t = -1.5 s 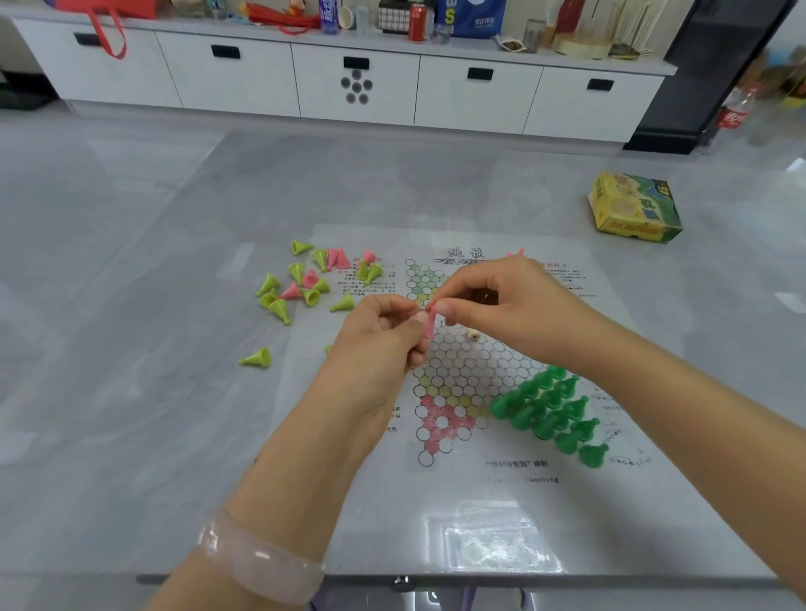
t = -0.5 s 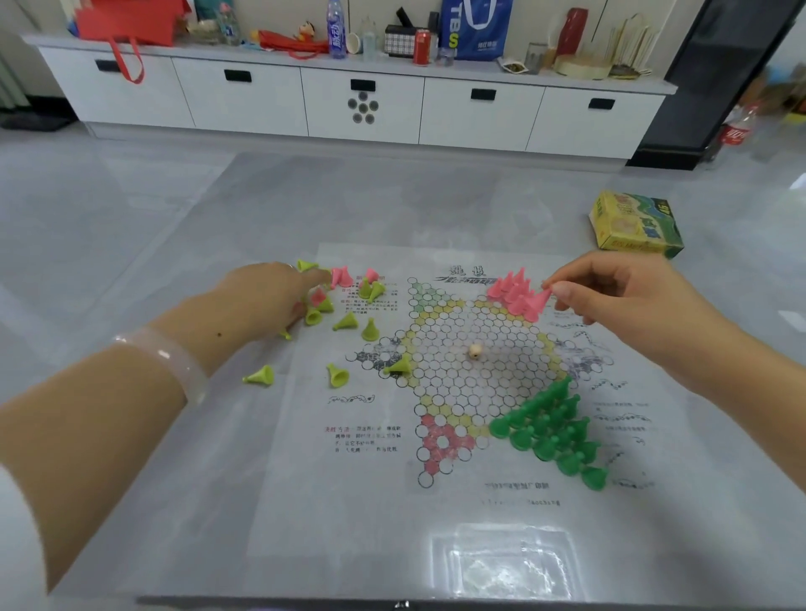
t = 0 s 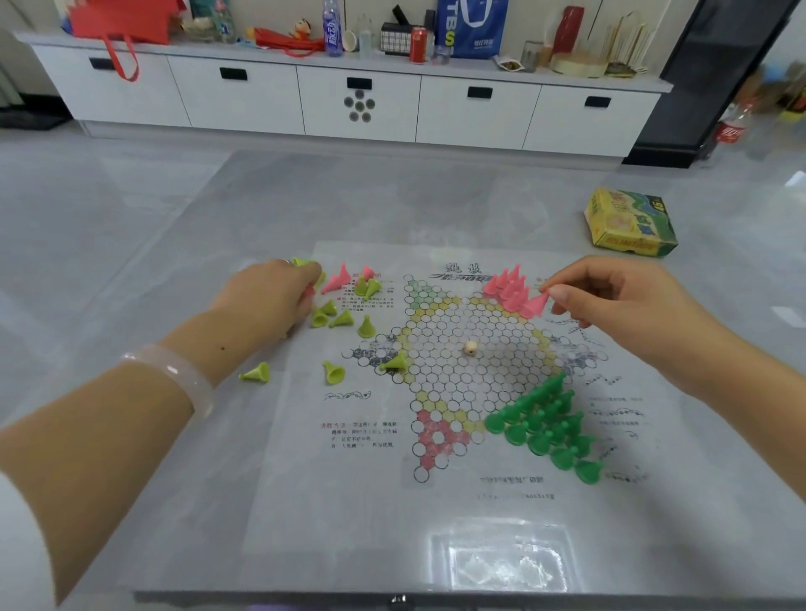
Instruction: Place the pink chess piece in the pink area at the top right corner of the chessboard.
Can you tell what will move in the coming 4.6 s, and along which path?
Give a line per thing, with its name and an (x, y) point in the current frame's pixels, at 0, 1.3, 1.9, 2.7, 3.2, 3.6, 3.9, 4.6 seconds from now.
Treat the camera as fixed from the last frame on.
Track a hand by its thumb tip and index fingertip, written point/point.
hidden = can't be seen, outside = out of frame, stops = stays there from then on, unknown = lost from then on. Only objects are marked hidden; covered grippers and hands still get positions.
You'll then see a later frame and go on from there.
pink cone chess piece: (535, 305) (496, 295) (496, 297) hidden hidden hidden hidden hidden
pink cone chess piece: hidden (358, 293) (362, 295) (408, 315) (401, 317) (481, 265) (473, 280) (478, 290)
pink cone chess piece: hidden hidden hidden (372, 330) (368, 330) (356, 321) (362, 298) (354, 304)
left hand: (307, 279)/(305, 278) (364, 298)/(369, 287) (368, 296)/(371, 292) (419, 320)/(410, 317) (413, 319)/(406, 311) (368, 325)/(381, 304) (363, 301)/(386, 297) (355, 310)/(380, 299)
right hand: (547, 286)/(537, 291) (497, 285)/(491, 291) (498, 286)/(489, 293) (427, 288)/(416, 292) (397, 298)/(395, 309) (490, 246)/(483, 259) (481, 264)/(473, 277) (479, 274)/(473, 285)

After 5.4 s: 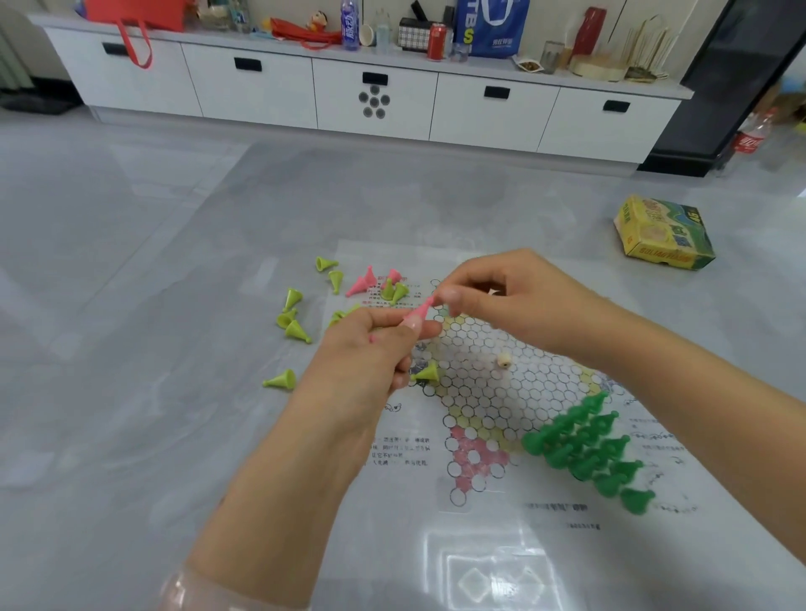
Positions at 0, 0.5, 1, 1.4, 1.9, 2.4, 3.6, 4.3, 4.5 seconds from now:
pink cone chess piece: (421, 311) (419, 311) (503, 286) (496, 303) (498, 305) hidden (498, 305) stops
pink cone chess piece: (375, 343) (371, 338) (381, 328) (394, 313) (392, 302) (436, 309) (662, 349) (675, 349) (666, 352)
pink cone chess piece: (393, 276) (393, 276) (393, 276) (393, 276) (393, 276) hidden hidden (362, 235) (338, 247)
left hand: (419, 315)/(424, 315) (416, 312)/(425, 312) (407, 320)/(410, 303) (395, 288)/(408, 310) (395, 291)/(412, 309) (441, 299)/(425, 317) (374, 277)/(409, 264) (360, 219)/(363, 226) (344, 221)/(354, 232)
right hand: (435, 291)/(424, 304) (422, 291)/(414, 304) (510, 271)/(506, 284) (497, 285)/(499, 296) (497, 286)/(501, 296) (446, 290)/(431, 304) (734, 350)/(637, 336) (760, 351)/(647, 336) (751, 354)/(639, 337)

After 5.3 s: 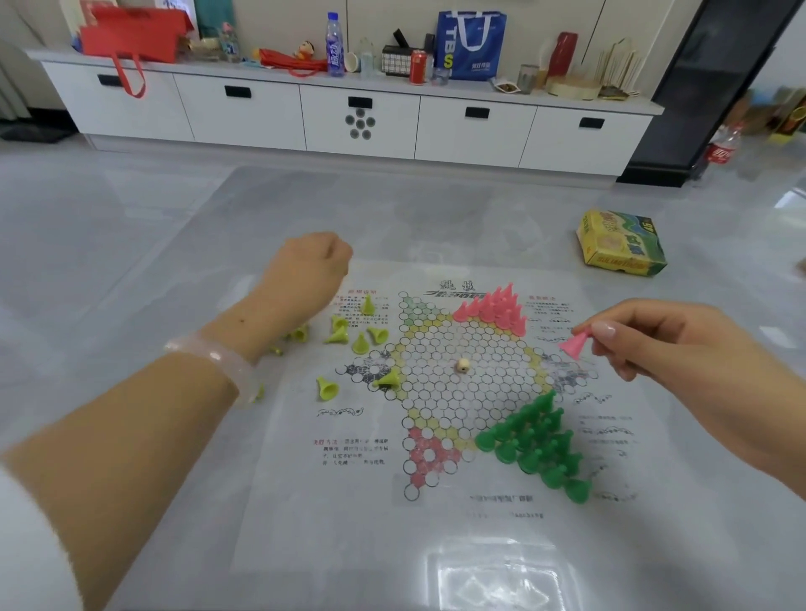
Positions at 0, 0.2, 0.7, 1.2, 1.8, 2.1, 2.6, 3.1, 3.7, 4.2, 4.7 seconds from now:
pink cone chess piece: (574, 344) (544, 308) (490, 307) (475, 318) stops
pink cone chess piece: (328, 287) (335, 294) (383, 336) (369, 329) (368, 329) (370, 326) (382, 334) (381, 329) (377, 328) (377, 327) (389, 335)
pink cone chess piece: hidden (324, 318) (361, 371) (346, 363) (345, 363) (347, 361) (358, 368) (357, 362) (353, 362) (353, 362) (367, 369)
pink cone chess piece: (319, 344) (314, 358) (347, 407) (334, 400) (335, 399) (335, 397) (345, 405) (345, 399) (342, 398) (342, 397) (358, 401)
left hand: (337, 246)/(342, 271) (342, 299)/(357, 303) (379, 325)/(388, 343) (367, 324)/(376, 336) (369, 326)/(374, 337) (370, 323)/(378, 334) (382, 328)/(388, 341) (382, 324)/(388, 337) (377, 324)/(384, 335) (377, 323)/(384, 334) (386, 328)/(399, 344)
right hand: (589, 321)/(565, 337) (552, 293)/(542, 304) (493, 296)/(487, 304) (475, 302)/(471, 312) (474, 305)/(469, 315) (481, 294)/(475, 302) (478, 304)/(473, 314) (476, 302)/(469, 310) (475, 302)/(468, 313) (474, 299)/(469, 309) (398, 319)/(390, 324)

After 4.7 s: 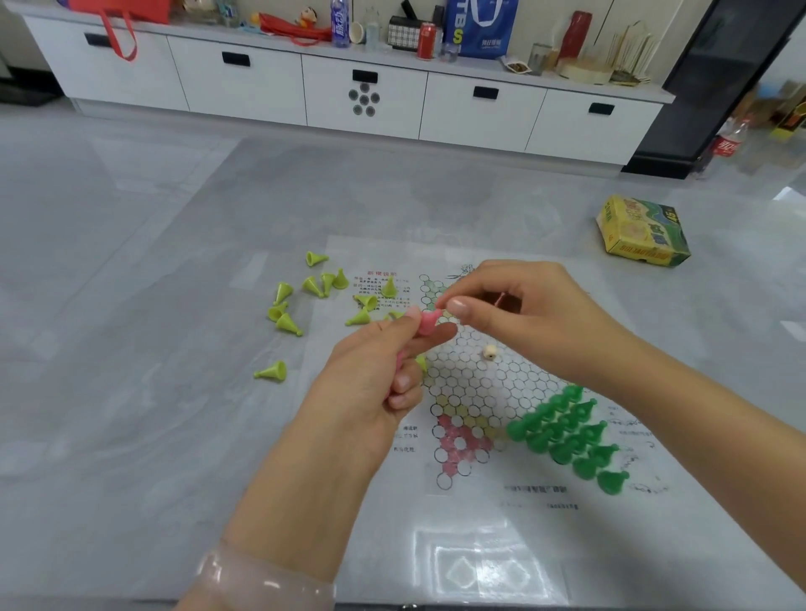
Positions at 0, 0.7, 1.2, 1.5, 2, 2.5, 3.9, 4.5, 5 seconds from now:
pink cone chess piece: (428, 320) (530, 282) (518, 312) stops
pink cone chess piece: (404, 355) (420, 365) (426, 352) (430, 343) (440, 324) (442, 325) (538, 317) stops
pink cone chess piece: (393, 388) (413, 394) (400, 403) (397, 399) (395, 399) (395, 405) (403, 328) stops
left hand: (422, 312)/(438, 329) (430, 359)/(450, 340) (442, 322)/(433, 337) (442, 321)/(433, 333) (433, 314)/(448, 327) (428, 321)/(451, 327) (413, 323)/(425, 313) (414, 322)/(422, 310) (411, 322)/(419, 311)
right hand: (441, 303)/(429, 308) (532, 273)/(530, 290) (519, 296)/(512, 313) (516, 293)/(510, 309) (528, 281)/(520, 300) (460, 312)/(446, 310) (550, 302)/(544, 317) (543, 303)/(532, 315) (548, 295)/(541, 306)

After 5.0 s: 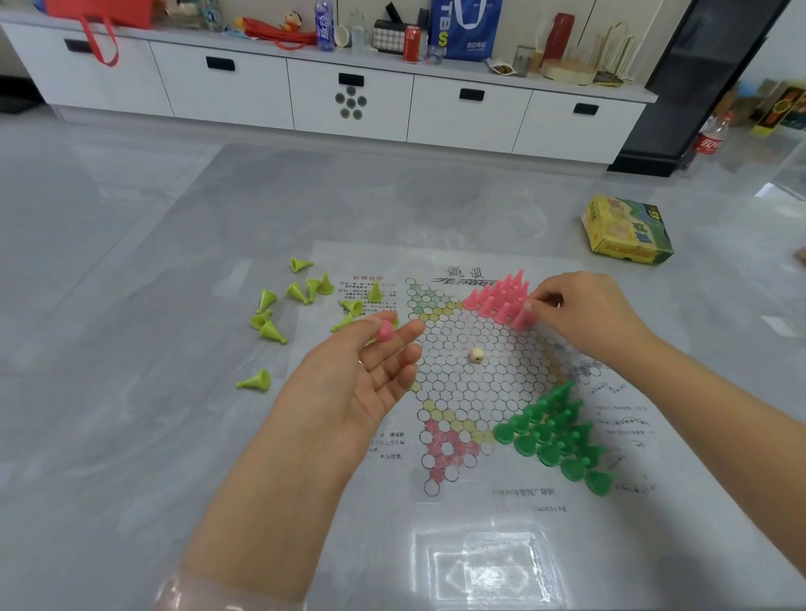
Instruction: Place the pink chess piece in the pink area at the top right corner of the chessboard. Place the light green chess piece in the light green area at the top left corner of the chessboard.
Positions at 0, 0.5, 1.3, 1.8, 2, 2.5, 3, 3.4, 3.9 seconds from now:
pink cone chess piece: (385, 331) (430, 342) (532, 280) (568, 328) (549, 328) (534, 329) (536, 328) (535, 329) hidden
light green cone chess piece: hidden (389, 324) (389, 324) (389, 324) (387, 326) (383, 333) (383, 336) (381, 336) (374, 318)
left hand: (395, 327)/(402, 316) (424, 311)/(445, 337) (378, 338)/(362, 312) (367, 333)/(385, 283) (378, 329)/(401, 294) (380, 324)/(379, 322) (380, 323)/(381, 320) (379, 326)/(382, 316) (355, 303)/(370, 305)
right hand: (534, 296)/(527, 307) (455, 327)/(440, 324) (543, 273)/(534, 271) (575, 317)/(568, 324) (555, 317)/(550, 323) (540, 318)/(532, 323) (544, 318)/(536, 323) (541, 320)/(534, 323) (524, 353)/(501, 349)

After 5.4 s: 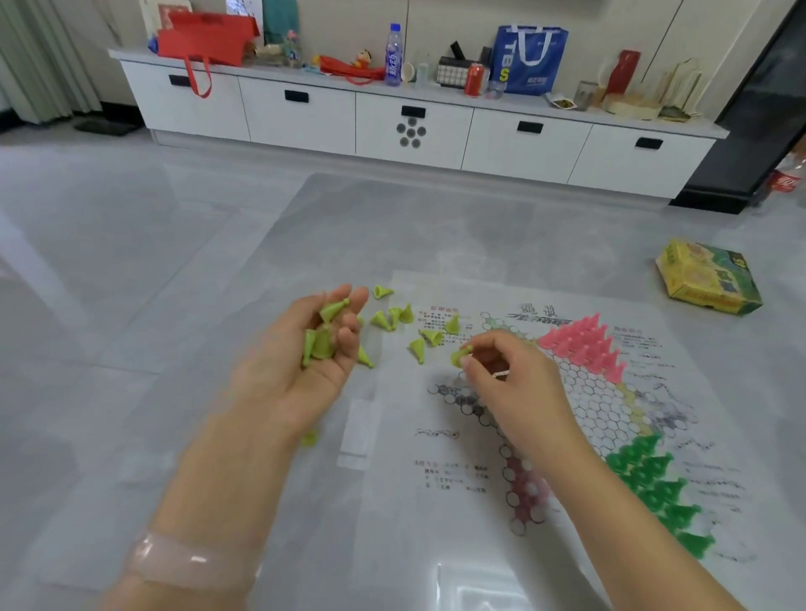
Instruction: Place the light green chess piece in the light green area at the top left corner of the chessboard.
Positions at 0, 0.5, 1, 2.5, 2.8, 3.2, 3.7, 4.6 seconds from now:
light green cone chess piece: (461, 357) (439, 378) (431, 384) hidden (433, 384) stops
light green cone chess piece: (332, 310) (355, 324) (377, 298) (420, 357) (480, 332) (461, 371) (449, 377) (449, 376)
light green cone chess piece: (365, 358) (365, 358) (365, 358) (365, 358) (365, 358) (369, 361) (376, 350) (431, 336)
left hand: (334, 298)/(353, 294) (353, 312)/(370, 304) (385, 290)/(385, 312) (416, 321)/(428, 369) (361, 337)/(368, 317) (363, 355)/(364, 352) (378, 343)/(377, 336) (441, 348)/(426, 343)
right hand: (458, 354)/(454, 350) (442, 374)/(434, 371) (432, 378)/(427, 373) (417, 360)/(416, 356) (476, 334)/(474, 327) (463, 366)/(459, 362) (451, 371)/(446, 366) (438, 346)/(427, 339)

